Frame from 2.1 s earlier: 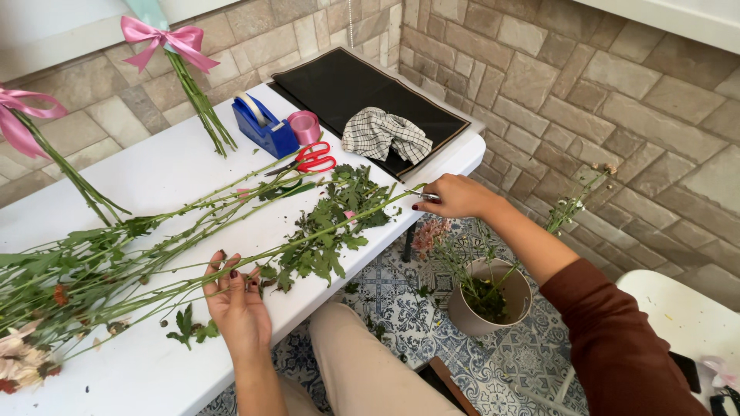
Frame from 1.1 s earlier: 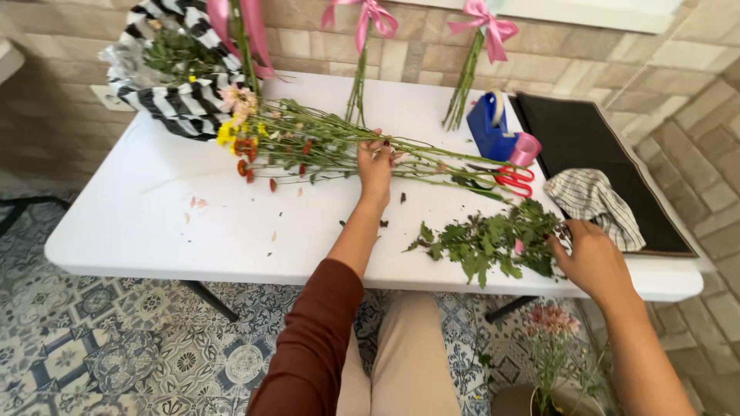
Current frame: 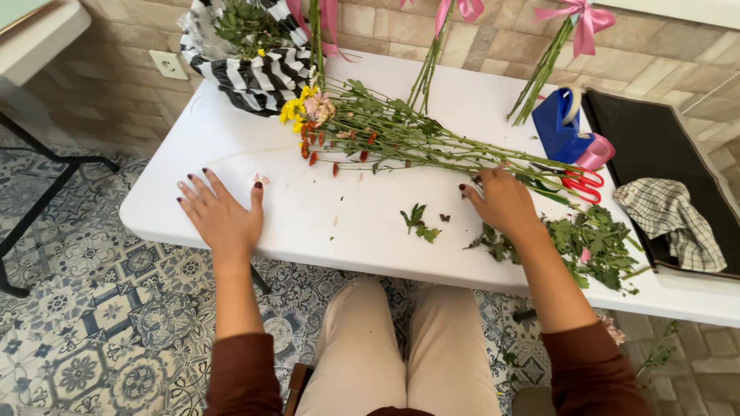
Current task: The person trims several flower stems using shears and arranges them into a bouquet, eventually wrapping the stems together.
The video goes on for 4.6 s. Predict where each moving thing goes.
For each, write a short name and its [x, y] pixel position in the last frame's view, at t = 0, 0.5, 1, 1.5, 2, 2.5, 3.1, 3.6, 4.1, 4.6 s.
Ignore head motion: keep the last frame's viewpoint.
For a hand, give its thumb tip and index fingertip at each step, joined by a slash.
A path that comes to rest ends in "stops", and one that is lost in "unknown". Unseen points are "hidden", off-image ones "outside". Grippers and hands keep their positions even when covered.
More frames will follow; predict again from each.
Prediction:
small red-handled shears: [478, 185] [517, 196] [595, 227] [591, 253] [655, 295] [620, 304] [578, 160] [485, 123] [493, 127] [477, 128]
pile of green leaf trimmings: [572, 245] [572, 245] [572, 245] [553, 248] [596, 246] [589, 246] [575, 254] stops
left hand: [257, 185]/[208, 174] [433, 244]/[397, 203] [378, 232]/[327, 183] [509, 245]/[489, 202] [527, 209]/[504, 170] [570, 232]/[543, 196] [513, 219]/[506, 214] [508, 211]/[495, 215] [503, 213]/[494, 213] [507, 207]/[495, 211]
right hand: [464, 192]/[483, 181] [503, 193]/[511, 192] [579, 222]/[582, 220] [577, 240]/[573, 237] [643, 281]/[640, 277] [605, 290]/[605, 286] [574, 166]/[585, 157] [475, 126]/[492, 122] [456, 113]/[468, 112] [540, 144]/[535, 143]

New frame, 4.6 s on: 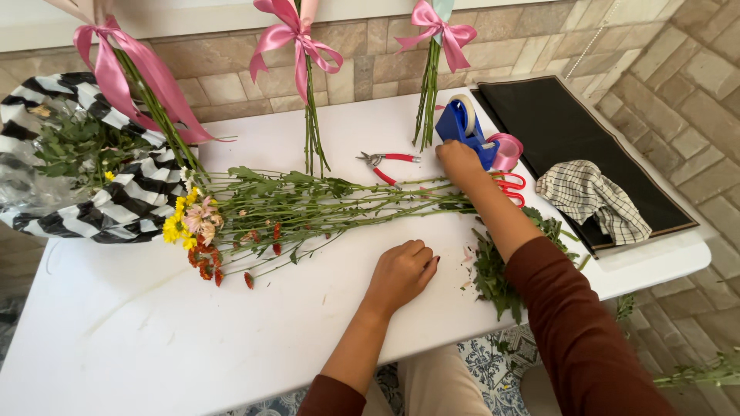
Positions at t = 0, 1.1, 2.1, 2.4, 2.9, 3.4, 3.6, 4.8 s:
bunch of flowers: [310, 208] [304, 212] [334, 79] [372, 151] [362, 222] [362, 217] [362, 219] [415, 251]
left hand: [435, 259]/[425, 267] [417, 250]/[410, 262] [405, 249]/[402, 246] [365, 290]/[366, 231] [373, 296]/[380, 305] [383, 305]/[393, 296] [384, 311]/[397, 295] [375, 331]/[376, 305]
right hand: [449, 159]/[444, 159] [389, 219]/[380, 190] [438, 228]/[445, 194] [408, 293]/[374, 303] [391, 292]/[388, 316] [381, 319]/[379, 330] [386, 318]/[383, 342] [407, 307]/[401, 320]

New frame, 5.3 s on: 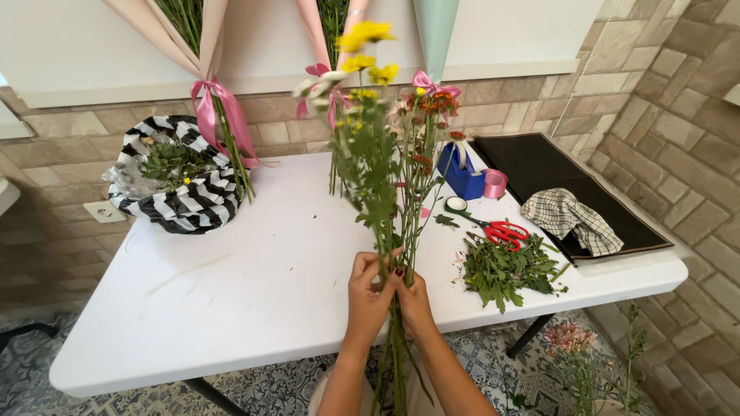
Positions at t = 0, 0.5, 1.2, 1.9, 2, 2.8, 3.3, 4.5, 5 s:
bunch of flowers: [387, 196] [404, 196] [380, 202] [357, 214] [356, 217] [362, 215] [359, 213] [341, 179] [321, 157]
left hand: [398, 271]/[399, 246] [404, 265]/[406, 261] [403, 267]/[403, 264] [378, 272]/[376, 254] [380, 275]/[381, 257] [386, 271]/[389, 251] [382, 266]/[392, 251] [366, 190]/[366, 224] [334, 127]/[329, 152]
right hand: [391, 270]/[386, 275] [395, 273]/[381, 280] [374, 283]/[366, 292] [392, 285]/[379, 271] [384, 282]/[379, 274] [392, 271]/[388, 255] [376, 295]/[368, 288] [365, 339]/[361, 338] [390, 310]/[363, 310]

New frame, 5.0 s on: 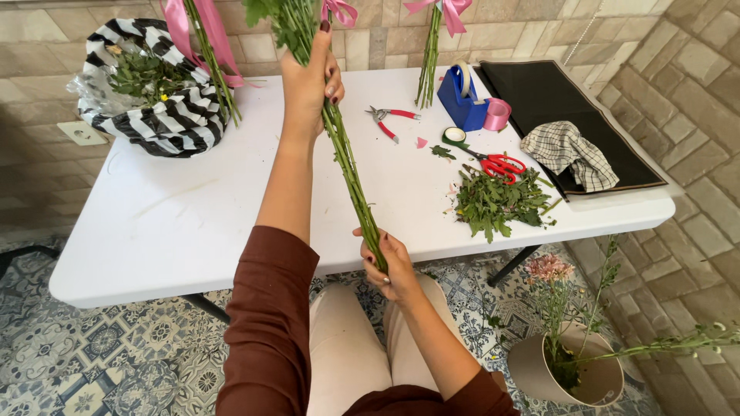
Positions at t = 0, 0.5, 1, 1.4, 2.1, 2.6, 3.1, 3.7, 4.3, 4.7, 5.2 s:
bunch of flowers: [310, 64] [315, 78] [338, 85] [346, 119] [330, 115] [290, 130] [302, 140] [297, 142] [289, 140] stops
left hand: [325, 25]/[319, 58] [345, 71]/[346, 78] [369, 104]/[367, 108] [372, 156]/[371, 169] [355, 140]/[362, 161] [366, 132]/[358, 127] [365, 141]/[359, 139] [361, 140]/[353, 139] [356, 137]/[348, 137] stops
right hand: [381, 233]/[355, 233] [404, 233]/[361, 257] [402, 246]/[368, 284] [362, 288]/[362, 287] [391, 287]/[388, 271] [469, 156]/[477, 145] [475, 82]/[478, 74] [481, 92]/[485, 94] [518, 126]/[522, 134] [512, 161]/[514, 165] [510, 121]/[522, 128]

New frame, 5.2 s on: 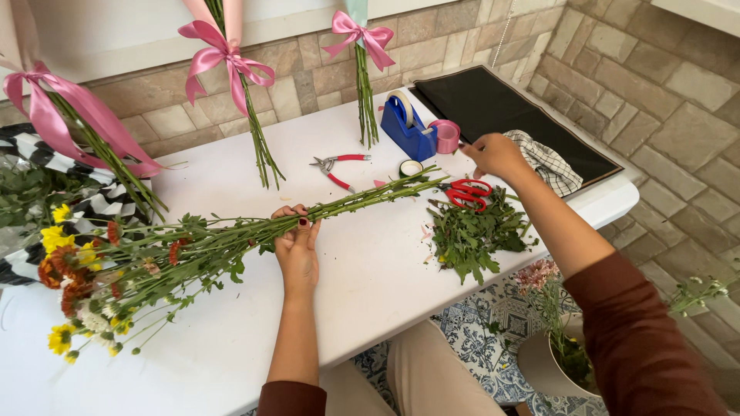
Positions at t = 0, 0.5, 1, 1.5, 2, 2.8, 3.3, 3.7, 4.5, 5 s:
bunch of flowers: [225, 243] [222, 236] [220, 240] [221, 244] [219, 252] [219, 250] [220, 244] [206, 254] [205, 298] [246, 368]
strip of clear tape: hidden [428, 131] [432, 132] [369, 190] [315, 218] [316, 217] [316, 220] [314, 233] [331, 242] [379, 305]
left hand: [301, 214]/[292, 216] [300, 213]/[290, 214] [298, 215]/[289, 215] [299, 215]/[289, 216] [297, 219]/[288, 219] [298, 217]/[290, 218] [297, 216]/[287, 218] [275, 216]/[266, 219] [288, 258]/[276, 255] [333, 343]/[324, 335]
right hand: [460, 151]/[473, 152] [430, 139]/[431, 141] [445, 151]/[450, 143] [386, 192]/[372, 179] [324, 227]/[316, 202] [324, 219]/[318, 197] [321, 231]/[330, 196] [331, 255]/[338, 237] [348, 244]/[349, 238] [393, 269]/[391, 270]

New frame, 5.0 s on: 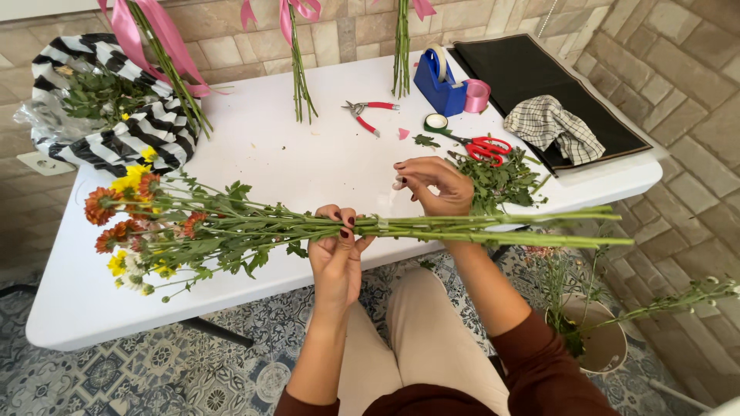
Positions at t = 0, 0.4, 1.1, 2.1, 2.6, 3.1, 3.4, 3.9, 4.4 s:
bunch of flowers: [272, 229] [274, 212] [291, 189] [295, 199] [301, 212] stops
strip of clear tape: [387, 202] [389, 221] [397, 191] [376, 175] [383, 179] [381, 179] [381, 202] [392, 181] [374, 193]
left hand: [344, 224]/[337, 220] [335, 236]/[333, 225] [363, 210]/[356, 202] [327, 172]/[336, 174] [340, 189]/[349, 194] [336, 191]/[346, 194] [337, 191]/[347, 195] stops
right hand: [404, 174]/[402, 172] [438, 195]/[424, 183] [422, 165]/[420, 143] [388, 134]/[383, 133] [396, 135]/[390, 139] [401, 133]/[392, 140] [403, 182]/[391, 188] [428, 151]/[408, 156] [384, 171]/[377, 174]

